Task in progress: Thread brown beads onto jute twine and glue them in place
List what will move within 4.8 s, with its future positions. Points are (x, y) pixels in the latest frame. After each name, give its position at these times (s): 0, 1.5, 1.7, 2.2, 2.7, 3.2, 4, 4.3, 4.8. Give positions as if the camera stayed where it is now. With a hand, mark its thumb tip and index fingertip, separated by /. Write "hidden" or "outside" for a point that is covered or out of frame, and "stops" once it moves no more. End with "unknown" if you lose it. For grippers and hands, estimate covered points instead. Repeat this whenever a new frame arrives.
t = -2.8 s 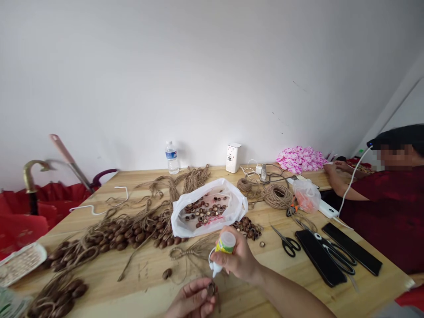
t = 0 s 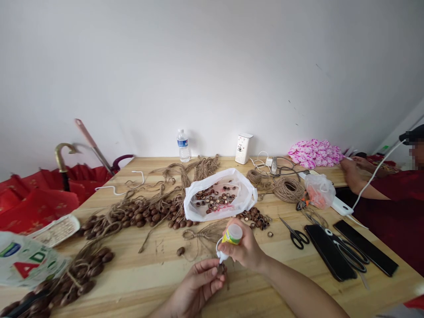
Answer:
small glue bottle with yellow label: (230, 239) (233, 237) (232, 237) (233, 237) (234, 237) (230, 240) (242, 224) (264, 203) (293, 233)
brown shell bead: (221, 269) (221, 268) (220, 268) (220, 267) (220, 267) (220, 268) (216, 262) (209, 259) (174, 225)
left hand: (217, 270)/(220, 263) (217, 270)/(220, 263) (217, 270)/(219, 263) (217, 270)/(218, 261) (217, 271)/(217, 261) (218, 271)/(219, 262) (213, 266)/(214, 257) (204, 264)/(206, 252) (172, 230)/(173, 220)
right hand: (218, 249)/(227, 238) (221, 243)/(230, 235) (221, 245)/(230, 235) (221, 247)/(229, 236) (222, 246)/(230, 236) (219, 251)/(227, 239) (240, 219)/(236, 213) (273, 201)/(265, 198) (293, 230)/(291, 225)

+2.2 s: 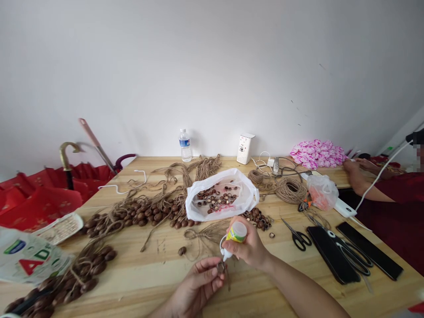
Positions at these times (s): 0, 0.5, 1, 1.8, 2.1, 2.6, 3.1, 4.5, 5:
small glue bottle with yellow label: (235, 238) (236, 237) (232, 240) (244, 225) (265, 204) (295, 234) (290, 237) stops
brown shell bead: (221, 268) (221, 268) (222, 268) (217, 262) (210, 259) (175, 225) (189, 232) (203, 244) (198, 238)
jute twine strand: (229, 279) (229, 279) (229, 279) (229, 279) (229, 279) (229, 279) (229, 279) hidden (201, 250)
left hand: (218, 270)/(220, 261) (218, 271)/(219, 261) (219, 271)/(221, 263) (215, 267)/(216, 257) (206, 264)/(208, 252) (174, 229)/(174, 220) (185, 235)/(188, 227) (200, 245)/(201, 239) (194, 241)/(195, 235)
right hand: (223, 247)/(231, 236) (224, 246)/(232, 236) (221, 251)/(229, 240) (242, 219)/(238, 213) (275, 201)/(268, 198) (295, 231)/(293, 226) (290, 244)/(300, 233) (208, 269)/(202, 274) (211, 272)/(200, 269)

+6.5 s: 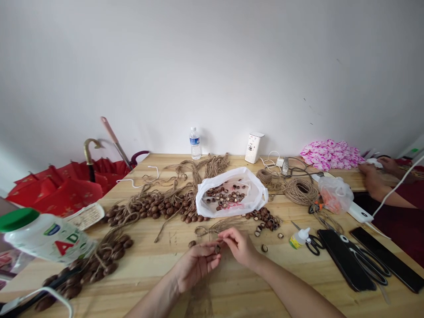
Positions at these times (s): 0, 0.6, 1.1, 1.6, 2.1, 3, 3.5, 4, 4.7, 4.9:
right hand: (225, 238)/(222, 237) (226, 238)/(222, 240) (225, 242)/(223, 245) stops

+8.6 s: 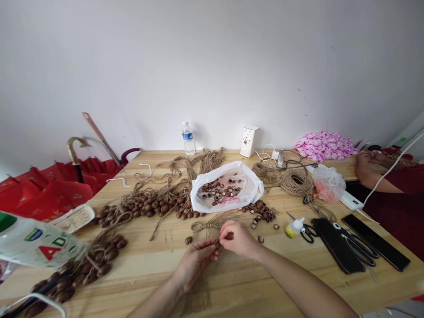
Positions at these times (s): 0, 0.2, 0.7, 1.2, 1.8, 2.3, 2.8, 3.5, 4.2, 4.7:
jute twine strand: (219, 241) (219, 241) (220, 241) (220, 241) (219, 241) (219, 241) (220, 241) (220, 240) (235, 233) (236, 233)
right hand: (222, 240)/(220, 243) (222, 240)/(220, 242) (223, 240)/(220, 243) (222, 241)/(220, 243) (222, 240)/(220, 243) (223, 240)/(221, 242) (224, 239)/(221, 243) (224, 240)/(221, 245) (264, 239)/(259, 234) (262, 225)/(256, 220)

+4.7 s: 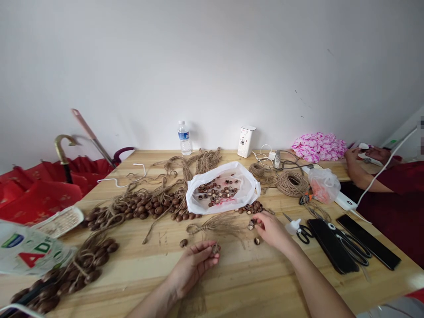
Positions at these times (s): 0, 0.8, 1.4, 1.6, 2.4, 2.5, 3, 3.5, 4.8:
brown shell bead: (251, 226) (234, 242) (252, 221) stops
brown shell bead: (273, 227) (273, 227) (273, 227) (273, 227) (273, 227) (270, 227) (247, 231) (220, 252) (216, 251)
right hand: (258, 226)/(252, 221) (235, 244)/(231, 240) (254, 221)/(254, 218) (262, 212)/(261, 209) (275, 219)/(266, 217) (276, 224)/(268, 223) (255, 228)/(249, 226) (223, 254)/(219, 253) (219, 254)/(217, 254)

